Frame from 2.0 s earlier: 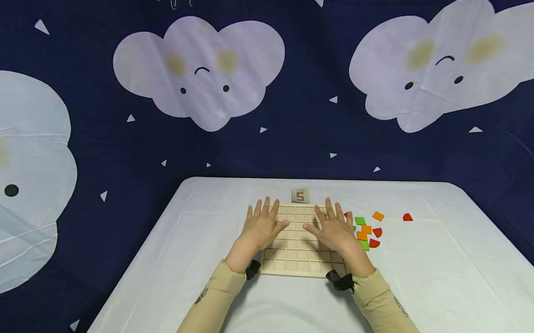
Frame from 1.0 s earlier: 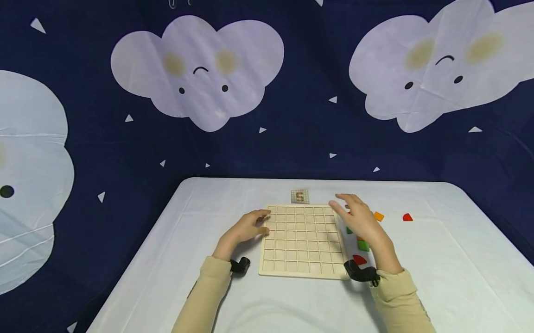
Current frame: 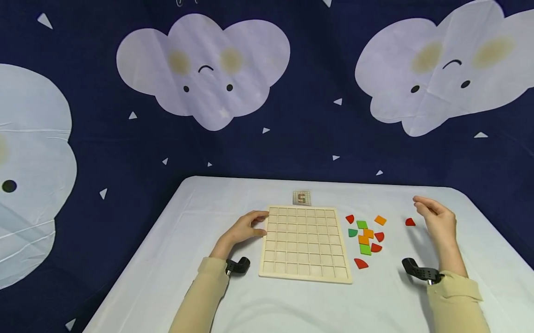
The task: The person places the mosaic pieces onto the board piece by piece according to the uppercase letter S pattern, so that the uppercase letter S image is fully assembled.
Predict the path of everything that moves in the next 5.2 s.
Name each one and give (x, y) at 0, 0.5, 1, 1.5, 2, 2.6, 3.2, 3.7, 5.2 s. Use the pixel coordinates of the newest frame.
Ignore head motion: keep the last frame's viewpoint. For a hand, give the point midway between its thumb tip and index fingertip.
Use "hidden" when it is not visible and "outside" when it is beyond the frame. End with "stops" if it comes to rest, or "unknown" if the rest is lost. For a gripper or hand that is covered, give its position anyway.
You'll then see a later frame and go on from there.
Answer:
red quarter-circle tile: (410, 222) (409, 221) (405, 222) (402, 223) (404, 221) (379, 197) (327, 198) (311, 215) (311, 221)
right hand: (417, 199) (413, 217) (407, 219) (406, 223) (406, 219) (380, 196) (327, 198) (310, 215) (361, 200)

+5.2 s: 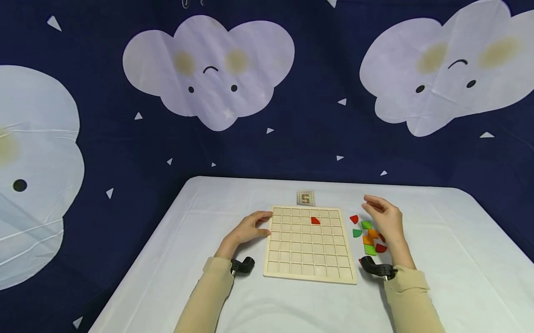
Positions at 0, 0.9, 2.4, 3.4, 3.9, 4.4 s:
orange square tile: hidden (384, 220) (328, 198) (306, 220) stops
right hand: (365, 200) (390, 217) (332, 198) (307, 219) stops

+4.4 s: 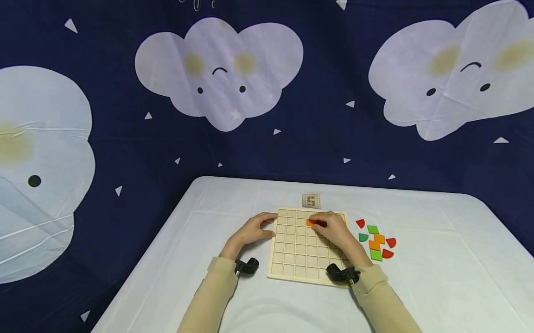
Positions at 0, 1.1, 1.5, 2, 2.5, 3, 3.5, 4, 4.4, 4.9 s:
red quarter-circle tile: (360, 224) (360, 224) (361, 222) (357, 221) (356, 221) (356, 221) (356, 222) (355, 221) (356, 218) (335, 204)
right hand: (311, 222) (362, 211) (363, 223) (360, 221) (358, 220) (359, 220) (356, 218) (356, 218) (358, 215) (337, 202)

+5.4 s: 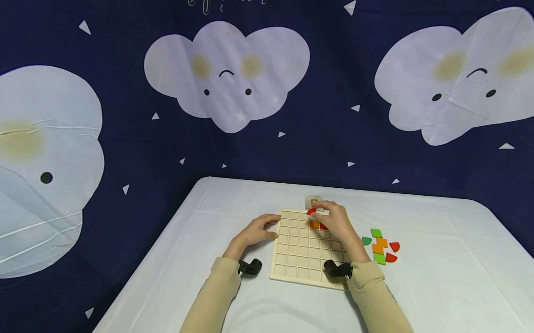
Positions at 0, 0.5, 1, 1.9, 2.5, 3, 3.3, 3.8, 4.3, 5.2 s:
red quarter-circle tile: (311, 212) (306, 221) stops
light green square tile: (376, 233) (376, 233) (376, 233) (376, 233) (376, 233) (376, 233) (377, 232) (375, 231) (373, 230) (349, 208)
right hand: (312, 211) (306, 219) (304, 222) (341, 202) (382, 221) (382, 229) (383, 228) (379, 229) (378, 229) (354, 208)

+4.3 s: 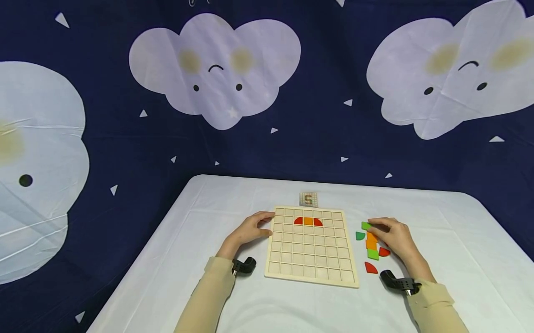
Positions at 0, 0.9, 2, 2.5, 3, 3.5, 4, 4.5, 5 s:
light green square tile: (366, 226) (342, 204) (299, 226) stops
right hand: (371, 224) (347, 204) (302, 224) (299, 228) (298, 228) (309, 213) (380, 214) (391, 237) (384, 235)

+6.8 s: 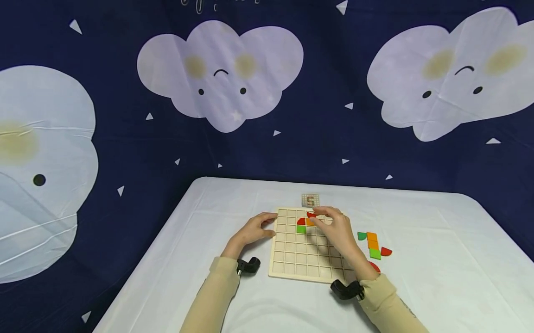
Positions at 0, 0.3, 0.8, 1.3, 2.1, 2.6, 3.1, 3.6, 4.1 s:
red quarter-circle tile: (311, 215) (304, 223) (301, 235) stops
right hand: (312, 215) (305, 223) (301, 235) (301, 236) (305, 226) (361, 216) (378, 228) (374, 230) (377, 232)

